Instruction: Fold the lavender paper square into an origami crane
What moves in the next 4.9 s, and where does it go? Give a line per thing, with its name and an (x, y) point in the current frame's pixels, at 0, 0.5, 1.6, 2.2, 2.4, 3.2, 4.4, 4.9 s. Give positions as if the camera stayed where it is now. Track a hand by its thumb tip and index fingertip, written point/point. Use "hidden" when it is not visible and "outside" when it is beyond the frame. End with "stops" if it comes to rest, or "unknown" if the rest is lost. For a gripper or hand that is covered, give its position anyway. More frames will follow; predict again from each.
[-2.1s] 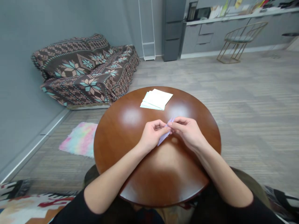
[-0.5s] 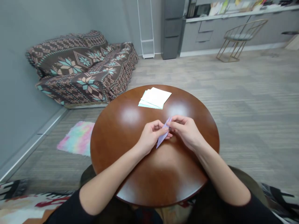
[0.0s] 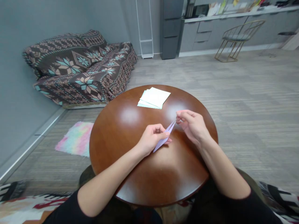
folded lavender origami paper: (165, 136) (158, 120) (166, 135) (172, 128) (167, 127) (165, 126) (167, 134) (165, 128)
left hand: (174, 133)/(166, 136) (166, 125)/(162, 122) (159, 135)/(161, 137) (163, 126)/(163, 126) (167, 126)/(164, 128) (161, 122)/(158, 122) (158, 118)/(155, 121) (165, 122)/(163, 126)
right hand: (177, 114)/(178, 115) (160, 125)/(163, 125) (168, 137)/(169, 141) (170, 127)/(172, 130) (164, 128)/(166, 132) (162, 126)/(165, 130) (161, 129)/(165, 133) (162, 126)/(163, 129)

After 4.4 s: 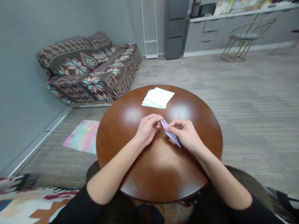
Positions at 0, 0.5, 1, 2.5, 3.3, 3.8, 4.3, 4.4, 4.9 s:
folded lavender origami paper: (171, 133) (169, 127) (164, 123) (168, 124) (168, 126) (170, 123) (169, 123) (169, 124) (167, 125)
left hand: (162, 116)/(159, 119) (169, 121)/(166, 125) (164, 117)/(162, 121) (169, 127)/(166, 122) (171, 124)/(166, 124) (171, 125)/(167, 122) (170, 124)/(166, 124) (171, 124)/(166, 124) (170, 123)/(162, 120)
right hand: (165, 128)/(169, 132) (166, 124)/(166, 128) (166, 127)/(168, 134) (173, 122)/(169, 123) (171, 122)/(173, 127) (171, 124)/(173, 123) (171, 125)/(173, 125) (171, 125)/(173, 127) (170, 123)/(172, 121)

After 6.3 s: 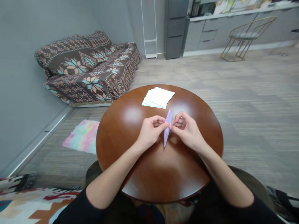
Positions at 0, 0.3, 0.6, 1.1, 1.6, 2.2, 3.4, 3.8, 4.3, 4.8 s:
folded lavender origami paper: (168, 126) (166, 126) (168, 123) (165, 122) (169, 121) (169, 126) (165, 118) (169, 117) (169, 121) (170, 126)
left hand: (170, 124)/(167, 124) (170, 123)/(165, 123) (167, 117)/(167, 122) (167, 121)/(161, 113) (169, 123)/(169, 120) (171, 124)/(166, 119) (165, 119)/(160, 115) (167, 120)/(167, 114) (172, 126)/(170, 123) (173, 126)/(170, 127)
right hand: (167, 126)/(177, 123) (169, 124)/(174, 121) (171, 123)/(177, 118) (171, 123)/(171, 115) (171, 122)/(172, 121) (171, 123)/(173, 123) (171, 121)/(173, 118) (175, 120)/(176, 118) (174, 121)/(184, 105) (171, 123)/(175, 118)

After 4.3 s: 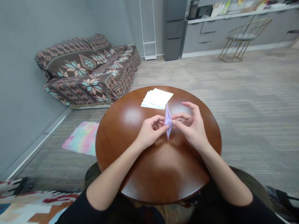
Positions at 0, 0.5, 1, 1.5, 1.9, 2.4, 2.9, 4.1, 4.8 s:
folded lavender origami paper: (168, 122) (168, 127) (165, 129) (172, 122) (168, 120) (166, 116) (167, 117) (162, 121) (167, 118)
left hand: (171, 127)/(169, 123) (172, 127)/(169, 128) (170, 128)/(164, 132) (170, 124)/(171, 119) (169, 125)/(166, 122) (169, 123)/(164, 124) (171, 123)/(162, 119) (169, 122)/(163, 125) (171, 125)/(167, 128)
right hand: (172, 122)/(182, 106) (169, 123)/(173, 119) (166, 125)/(168, 128) (178, 120)/(177, 124) (173, 123)/(171, 125) (169, 122)/(171, 124) (169, 123)/(175, 120) (167, 125)/(168, 130) (168, 124)/(170, 128)

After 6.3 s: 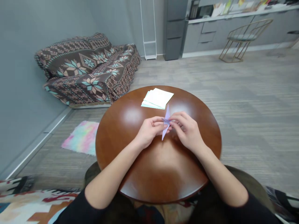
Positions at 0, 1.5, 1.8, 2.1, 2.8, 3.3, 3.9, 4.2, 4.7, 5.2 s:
folded lavender origami paper: (166, 123) (164, 124) (164, 123) (163, 122) (165, 116) (161, 114) (164, 118) (164, 122) (166, 124) (167, 119)
left hand: (170, 126)/(168, 121) (166, 121)/(166, 123) (167, 121)/(168, 122) (162, 115)/(164, 119) (162, 116)/(162, 115) (155, 110)/(154, 114) (161, 115)/(160, 116) (163, 117)/(162, 120) (169, 123)/(167, 123) (146, 106)/(157, 115)
right hand: (172, 122)/(168, 122) (168, 126)/(165, 131) (167, 126)/(166, 134) (166, 125)/(169, 134) (176, 118)/(179, 128) (181, 114)/(181, 109) (170, 122)/(171, 125) (169, 125)/(170, 130) (170, 125)/(167, 127) (174, 123)/(170, 124)

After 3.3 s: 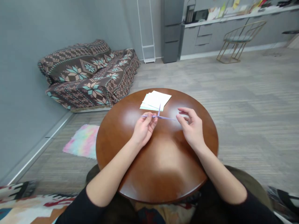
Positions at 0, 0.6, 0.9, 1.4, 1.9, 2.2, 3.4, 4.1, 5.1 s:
folded lavender origami paper: (159, 116) (161, 119) (161, 123) (164, 125) (164, 121) (162, 129) (163, 137) (164, 137) (161, 138)
left hand: (152, 112)/(151, 116) (158, 117)/(158, 118) (160, 119)/(160, 121) (166, 125)/(164, 124) (143, 108)/(155, 117) (158, 119)/(164, 122) (169, 129)/(167, 133) (168, 129)/(165, 130) (170, 131)/(165, 134)
right hand: (177, 115)/(178, 111) (168, 123)/(168, 126) (166, 126)/(167, 131) (167, 126)/(164, 128) (170, 124)/(167, 125) (171, 123)/(166, 126) (166, 127)/(168, 130) (167, 125)/(168, 125) (169, 132)/(171, 129)

